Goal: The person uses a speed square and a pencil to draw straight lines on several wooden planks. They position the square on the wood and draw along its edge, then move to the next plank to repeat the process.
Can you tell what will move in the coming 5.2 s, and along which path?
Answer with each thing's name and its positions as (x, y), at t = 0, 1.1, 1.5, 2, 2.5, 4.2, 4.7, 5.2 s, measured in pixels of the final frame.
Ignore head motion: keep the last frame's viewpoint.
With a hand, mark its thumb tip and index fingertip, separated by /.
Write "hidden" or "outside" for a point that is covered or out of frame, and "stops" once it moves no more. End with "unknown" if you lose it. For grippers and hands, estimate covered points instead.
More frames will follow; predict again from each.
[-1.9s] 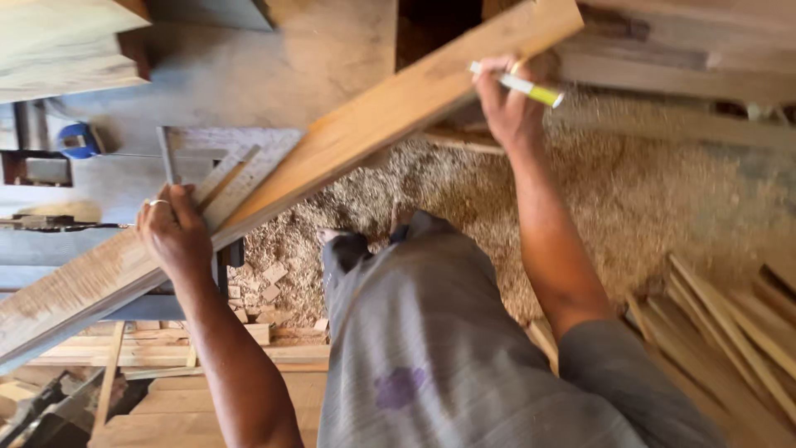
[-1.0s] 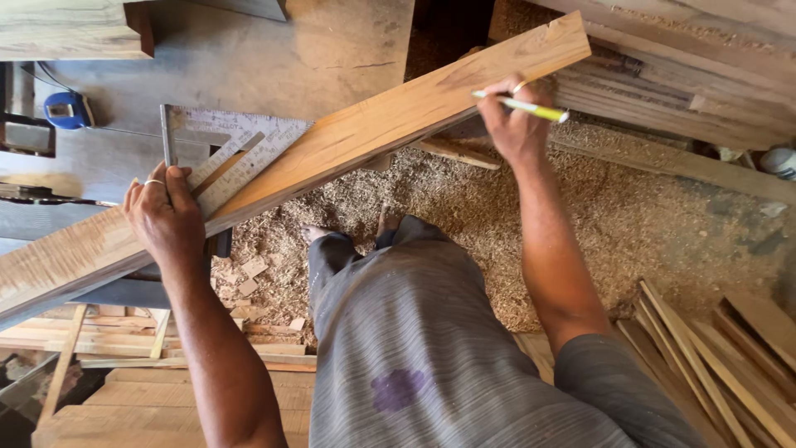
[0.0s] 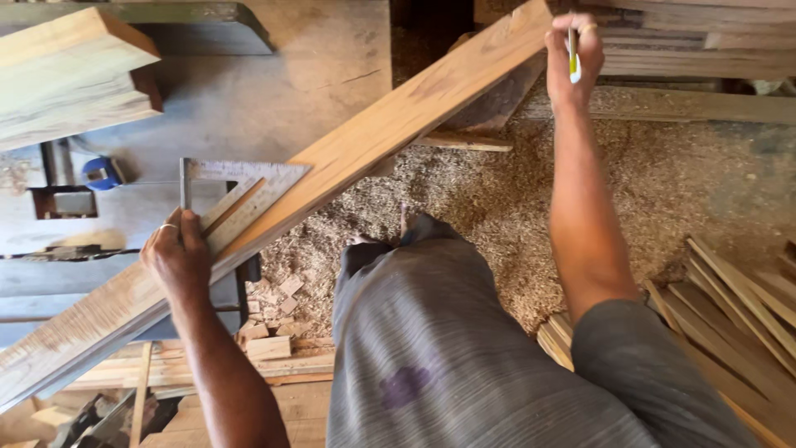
metal speed square: (231, 194) (279, 203) (281, 204) (280, 204) (279, 203) (288, 196) stops
yellow and white pencil: (573, 52) (387, 150) (383, 153) (392, 155) (336, 149) hidden (327, 156) (325, 156)
left hand: (186, 216)/(186, 215) (210, 207)/(205, 206) (211, 207)/(204, 205) (229, 213)/(205, 214) (234, 214)/(201, 210) (213, 208)/(203, 210) stops
right hand: (549, 31)/(557, 26) (345, 137)/(355, 135) (343, 137)/(350, 134) (342, 137)/(342, 139) (306, 148)/(306, 153) unknown

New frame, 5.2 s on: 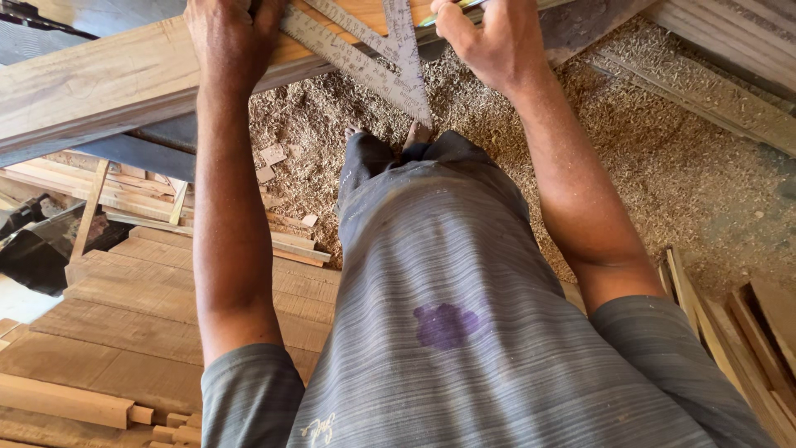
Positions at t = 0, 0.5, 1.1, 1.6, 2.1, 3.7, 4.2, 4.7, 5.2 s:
metal speed square: (369, 41) (368, 39) (368, 39) (361, 37) (384, 31) (406, 28) stops
yellow and white pencil: (458, 9) (455, 5) (462, 15) (467, 23) (530, 14) (540, 38) (500, 16) (500, 15) (545, 46)

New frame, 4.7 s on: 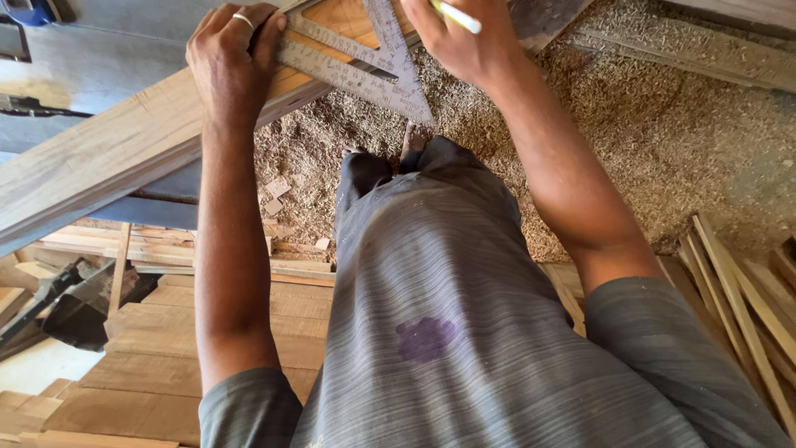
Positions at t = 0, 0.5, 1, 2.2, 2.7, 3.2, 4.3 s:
metal speed square: (358, 50) (362, 46) (370, 44) (376, 44) (373, 47) (315, 67) (302, 42)
yellow and white pencil: (450, 12) (505, 30) (507, 29) hidden (503, 22) outside outside
long wooden plank: (291, 60) (291, 60) (291, 60) (291, 60) (291, 60) (263, 91) (206, 109)
left hand: (276, 16)/(270, 10) (280, 12)/(273, 10) (286, 8)/(276, 2) (293, 7)/outside (288, 13)/(280, 5) (231, 56)/(227, 54) (213, 46)/(208, 42)
right hand: outside/(418, 4) (474, 11)/(457, 18) (464, 13)/(445, 0) unknown

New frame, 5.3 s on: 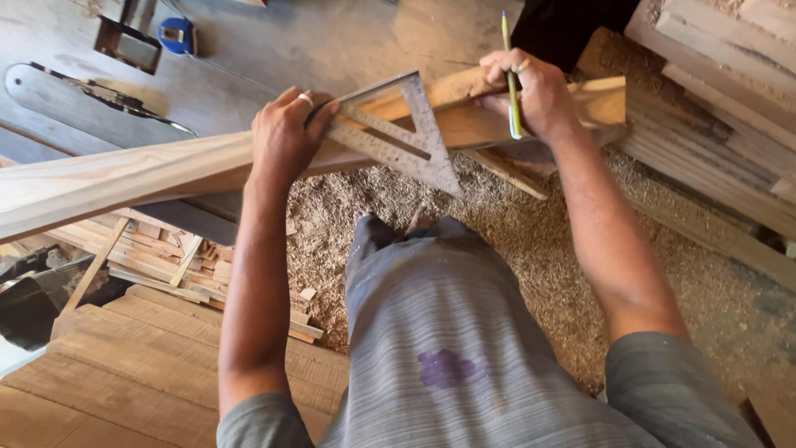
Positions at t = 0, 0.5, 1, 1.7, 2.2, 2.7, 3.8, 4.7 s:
metal speed square: (398, 128) (408, 131) (406, 125) (408, 123) (428, 121) (444, 115) (448, 123) (360, 166)
yellow and white pencil: (510, 75) (513, 100) (495, 99) (480, 97) (528, 75) (534, 74) hidden (557, 120)
long wooden plank: (249, 152) (271, 135) (272, 129) (272, 127) (283, 129) (299, 122) (300, 124) (232, 191)
left hand: (332, 105)/(326, 102) (347, 95)/(341, 91) (347, 90)/(340, 87) (346, 87)/(340, 85) (372, 86)/(364, 85) (388, 79)/(382, 79) (391, 83)/(384, 83) (300, 151)/(291, 145)
right hand: (479, 94)/(498, 69) (494, 87)/(477, 84) (478, 86)/(469, 78) (463, 82)/(454, 83) (508, 62)/(496, 66) (513, 64)/(510, 75) unknown

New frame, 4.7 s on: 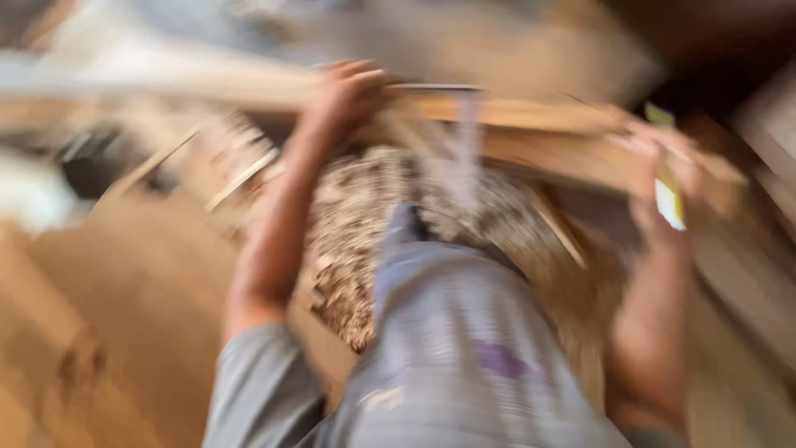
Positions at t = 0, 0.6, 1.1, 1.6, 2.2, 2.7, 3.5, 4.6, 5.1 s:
metal speed square: (445, 131) (412, 141) (452, 136) (469, 158) (369, 143) (351, 130) (279, 62) (443, 112) (449, 125)
yellow and white pencil: (665, 174) (541, 157) (711, 175) (745, 225) (555, 163) (506, 135) (514, 118) (491, 102) (527, 105)
long wooden plank: (323, 97) (419, 128) (446, 125) (468, 132) (507, 162) (533, 147) (534, 128) (513, 176) (551, 176)
left hand: (400, 90)/(393, 80) (369, 97)/(369, 93) (400, 95)/(399, 91) (425, 109)/(424, 106) (328, 89)/(331, 85) (304, 81)/(306, 75) (255, 54)/(259, 52) (471, 150)/(472, 139) (375, 202)/(353, 184)
right hand: (649, 140)/(642, 129) (509, 174)/(527, 134) (641, 176)/(668, 139) (649, 188)/(681, 156) (515, 169)/(536, 142) (473, 145)/(489, 123) (478, 135)/(496, 109) (465, 152)/(467, 87) (484, 115)/(495, 98)

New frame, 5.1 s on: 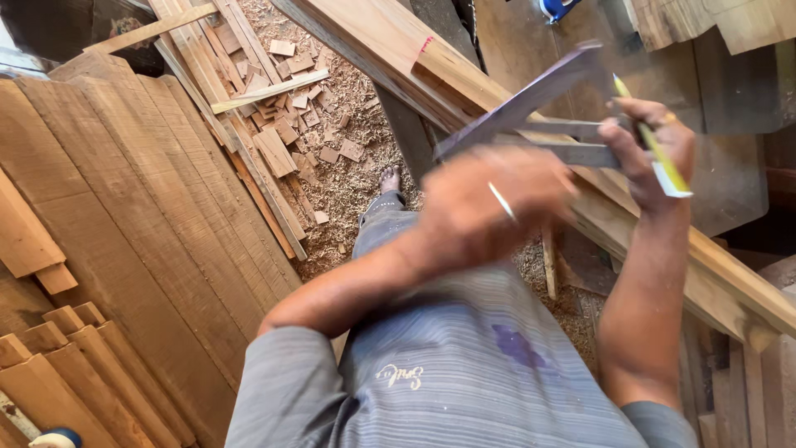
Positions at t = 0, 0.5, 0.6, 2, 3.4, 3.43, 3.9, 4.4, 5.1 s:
metal speed square: (553, 118) (517, 141) (519, 132) (516, 134) (503, 141) (503, 141) (506, 136) (501, 137) (509, 130)
yellow and white pencil: (650, 137) (602, 136) (599, 132) (637, 102) (547, 47) (547, 46) (566, 40) (617, 119) (614, 125)
long wooden plank: (641, 212) (641, 207) (642, 201) (634, 185) (640, 196) (640, 196) (644, 197) stops
left hand: (555, 204)/(553, 180) (495, 173)/(479, 133) (525, 188)/(521, 138) (551, 171)/(558, 143) (545, 172)/(556, 140) (545, 172)/(556, 140) (544, 170)/(556, 138) (545, 167)/(546, 150) (563, 128)/(562, 113)
right hand: (604, 127)/(614, 112) (565, 125)/(571, 116) (563, 124)/(569, 117) (605, 86)/(599, 75) (514, 67)/(521, 67) (512, 69)/(519, 69) (529, 50)/(530, 52) (601, 110)/(602, 103) (584, 111)/(592, 108)

